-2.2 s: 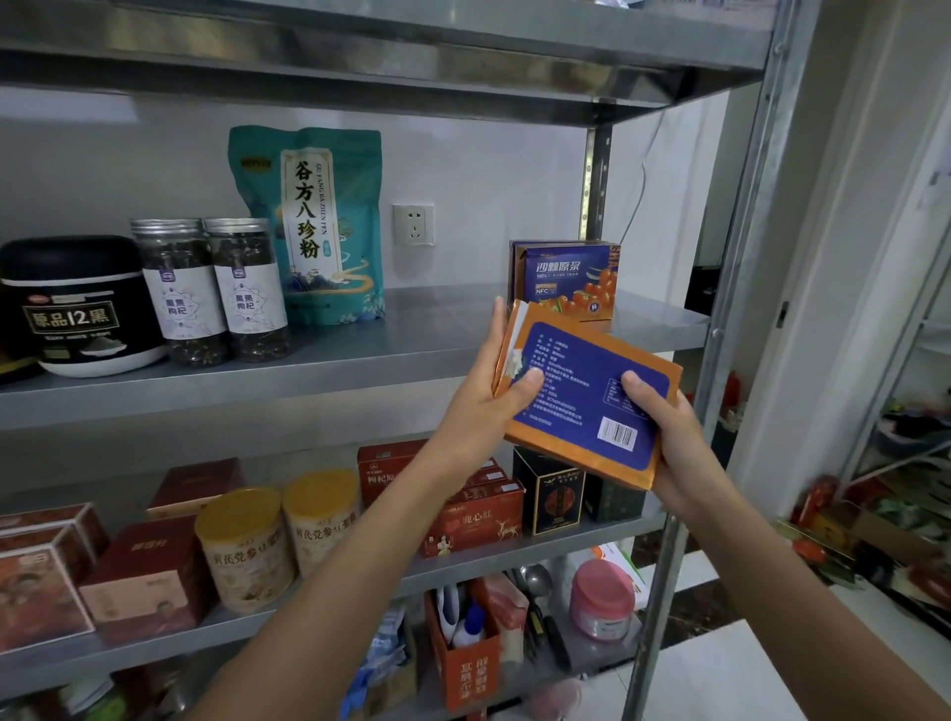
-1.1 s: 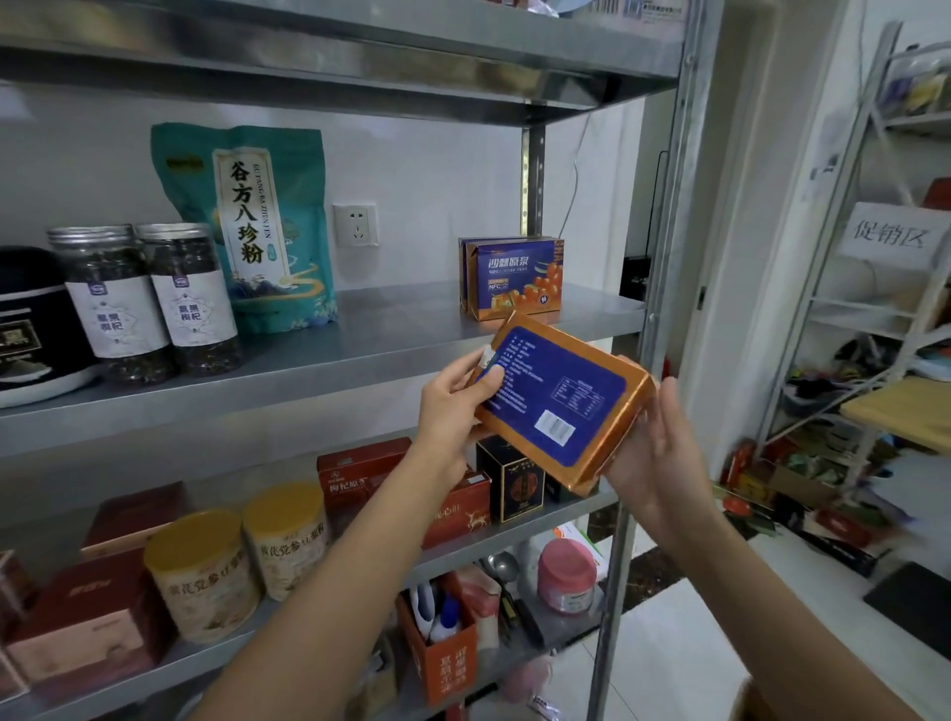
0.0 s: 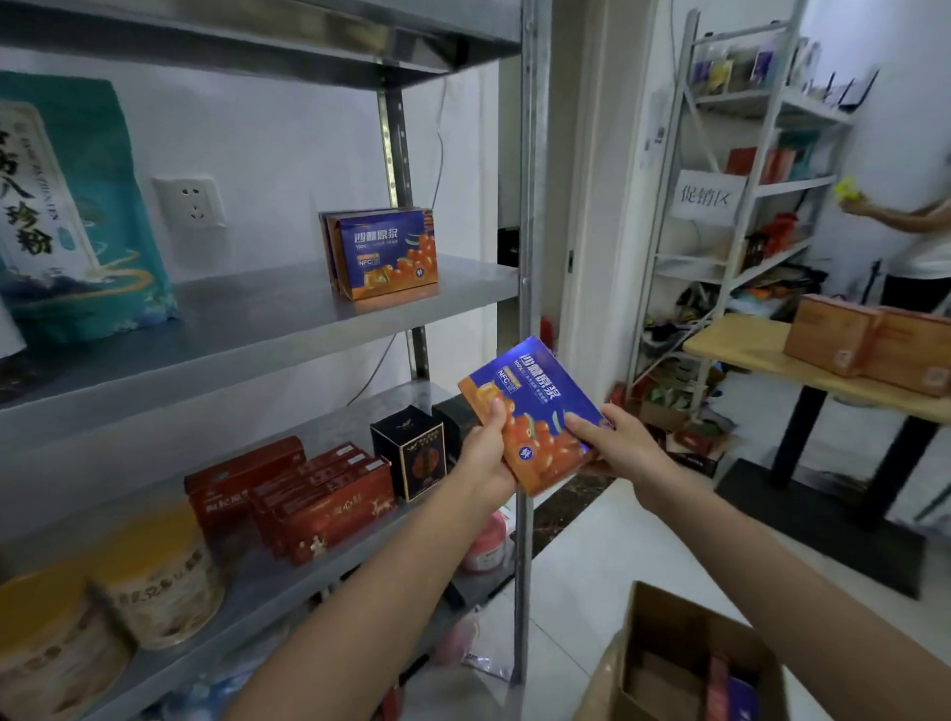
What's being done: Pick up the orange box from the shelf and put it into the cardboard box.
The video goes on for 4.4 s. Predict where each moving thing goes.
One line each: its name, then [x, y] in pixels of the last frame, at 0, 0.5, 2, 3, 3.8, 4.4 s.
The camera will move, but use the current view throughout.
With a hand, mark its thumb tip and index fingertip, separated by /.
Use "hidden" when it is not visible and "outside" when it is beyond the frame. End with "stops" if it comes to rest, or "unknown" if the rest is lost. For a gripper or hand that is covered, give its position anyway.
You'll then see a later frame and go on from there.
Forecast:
orange and blue box: [535, 415] [645, 525] [701, 655] hidden hidden hidden
left hand: [505, 399]/[534, 410] [614, 495]/[632, 528] [659, 625]/[642, 579] [596, 580]/[571, 526] [321, 364]/[269, 302] [333, 317]/[286, 286]
right hand: [558, 417]/[568, 418] [662, 513]/[673, 494] [683, 669]/[716, 641] [628, 616]/[635, 580] [413, 329]/[413, 263] [389, 269]/[389, 199]

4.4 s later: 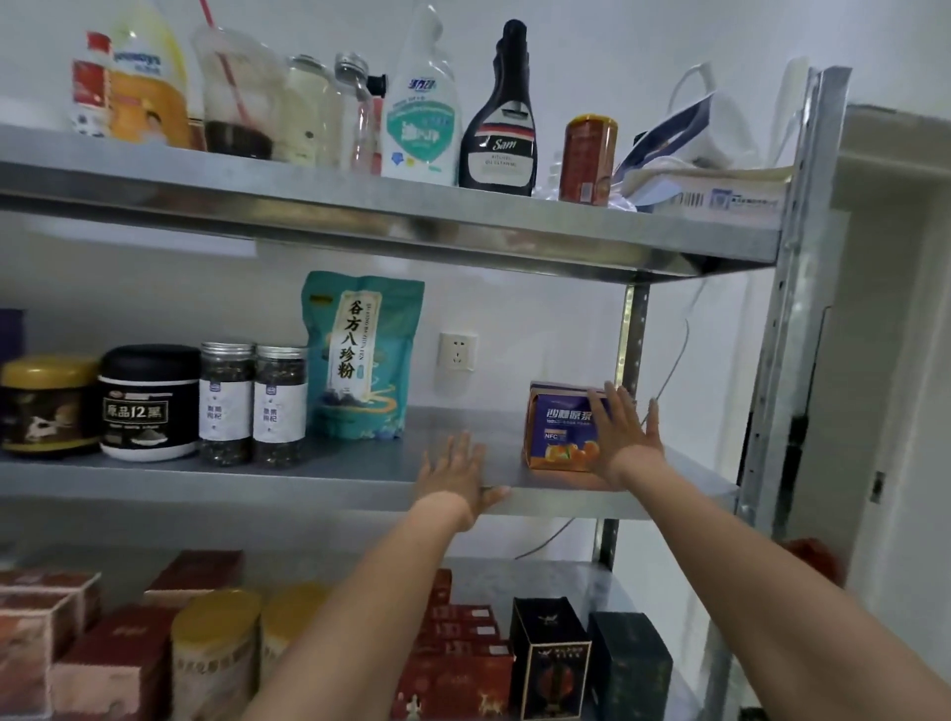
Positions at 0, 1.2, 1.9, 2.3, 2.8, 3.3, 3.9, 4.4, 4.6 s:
orange and blue box: [571, 433] [579, 449] [559, 455] [536, 456] [546, 476] [538, 515] [572, 583] [593, 608] [590, 626]
left hand: [502, 481]/[478, 439] [560, 426]/[534, 412] [520, 432]/[481, 428] [531, 454]/[500, 432] [505, 471]/[498, 464] [476, 481]/[487, 495] [534, 511]/[543, 537] [570, 552]/[586, 578] [577, 562]/[570, 543]
right hand: [573, 449]/[593, 385] [602, 454]/[620, 386] [566, 491]/[589, 475] [550, 554]/[565, 478] [594, 493]/[578, 477] [591, 535]/[565, 521] [603, 569]/[571, 592] [602, 610]/[565, 608] [630, 609]/[588, 613]

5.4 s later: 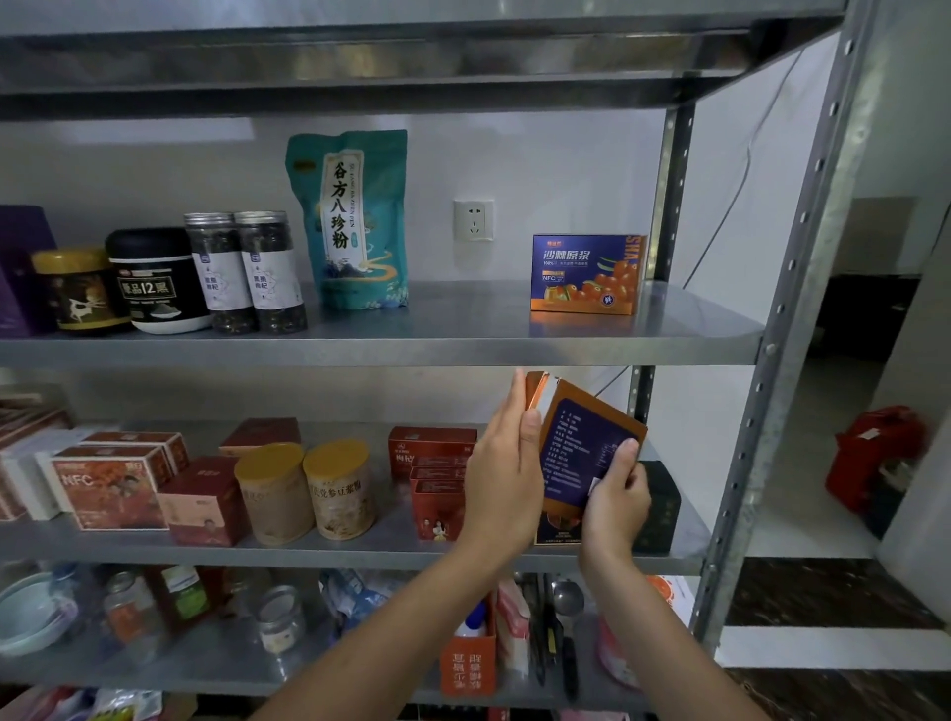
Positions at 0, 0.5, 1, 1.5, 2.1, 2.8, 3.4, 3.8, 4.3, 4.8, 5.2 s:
orange and blue box: [580, 444] [577, 444] [565, 457] [609, 494] outside outside outside outside outside hidden hidden
left hand: [539, 413]/[520, 363] [553, 428]/[508, 362] [517, 429]/[501, 382] [587, 500]/[633, 517] [782, 710]/outside outside outside outside outside/[671, 701] [493, 401]/[487, 322] [501, 375]/[481, 315]
right hand: [631, 442]/[603, 450] [635, 435]/[613, 439] [570, 461]/[598, 434] [567, 533]/[617, 414] outside outside outside outside outside [617, 410]/[643, 368] [594, 313]/[634, 263]

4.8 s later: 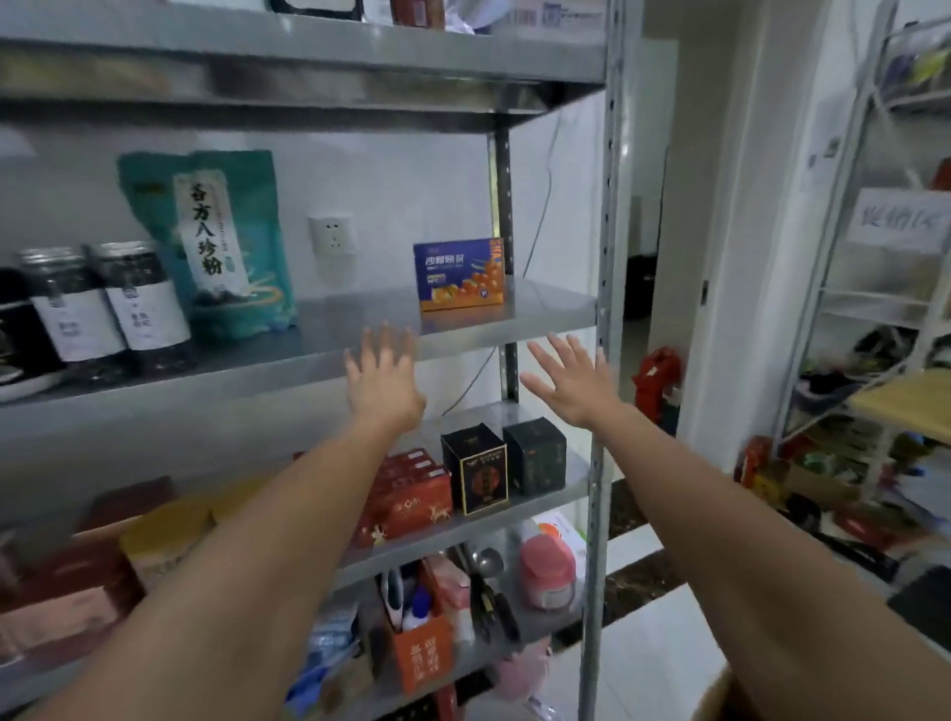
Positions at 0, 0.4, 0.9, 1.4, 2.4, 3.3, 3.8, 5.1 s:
orange and blue box: [459, 274] [459, 274] [463, 273] [465, 279] [486, 371] [492, 441] [499, 433] [542, 439]
left hand: [422, 391]/[403, 324] [419, 370]/[389, 320] [422, 385]/[386, 318] [430, 382]/[387, 322] [451, 341]/[436, 345] [478, 407]/[486, 401] [481, 396]/[475, 385] [520, 396]/[503, 393]
right hand: [524, 374]/[532, 340] [486, 304]/[505, 261] [462, 291]/[497, 255] [464, 292]/[490, 271] [482, 401]/[506, 350] [529, 400]/[511, 421] [542, 394]/[529, 414] [583, 407]/[590, 422]

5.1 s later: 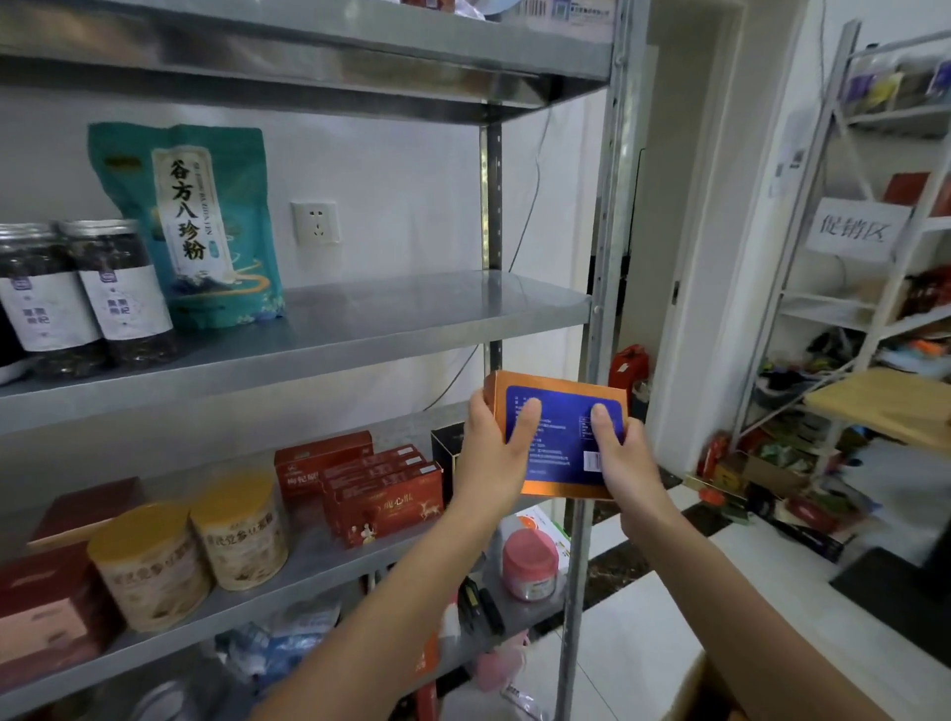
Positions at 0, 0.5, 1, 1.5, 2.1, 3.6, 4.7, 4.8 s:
orange and blue box: [557, 436] [597, 451] [599, 456] [619, 502] [627, 520] [799, 641] [737, 710] [734, 713]
left hand: [534, 393]/[512, 390] [559, 430]/[540, 401] [638, 483]/[600, 436] [580, 445]/[578, 474] [586, 497]/[601, 521] [786, 590]/[791, 566] [704, 691]/[697, 641] [698, 692]/[693, 646]
right hand: [591, 403]/[594, 418] [599, 451]/[623, 431] [566, 545]/[613, 439] [643, 482]/[632, 499] [687, 512]/[685, 527] [820, 651]/[852, 595] [733, 714]/[777, 696] [727, 716]/[776, 705]

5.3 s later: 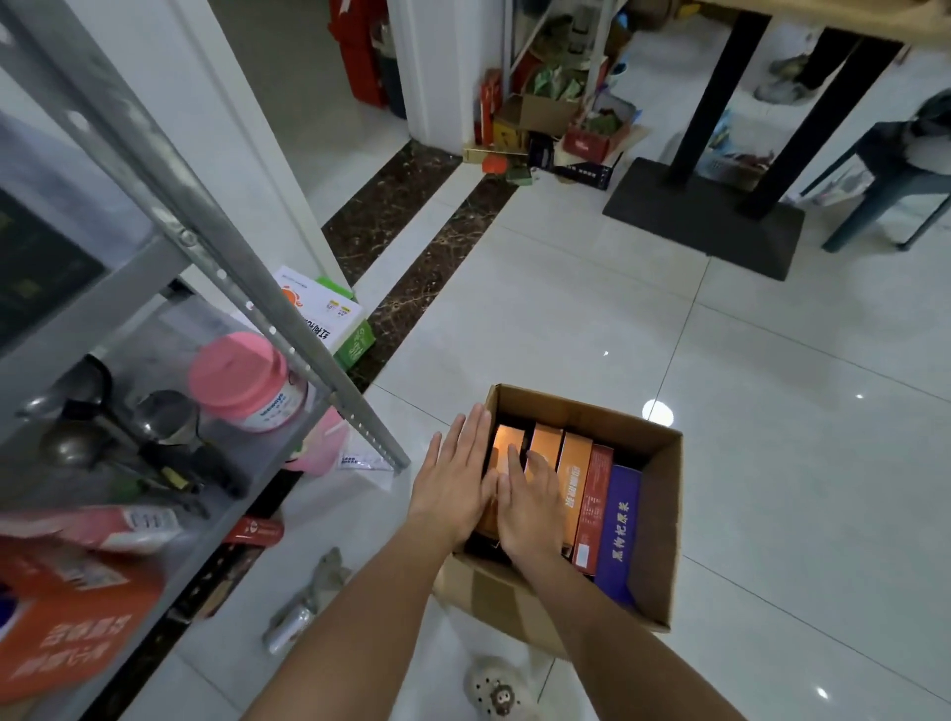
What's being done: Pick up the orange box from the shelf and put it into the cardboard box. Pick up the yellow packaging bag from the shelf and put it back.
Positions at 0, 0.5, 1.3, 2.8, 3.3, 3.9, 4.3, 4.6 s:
orange and blue box: [505, 464] [486, 496] hidden hidden hidden hidden hidden hidden
left hand: [492, 459]/[479, 407] [374, 605]/[321, 556] unknown
right hand: [504, 470]/[516, 438] [453, 597]/[460, 540] unknown

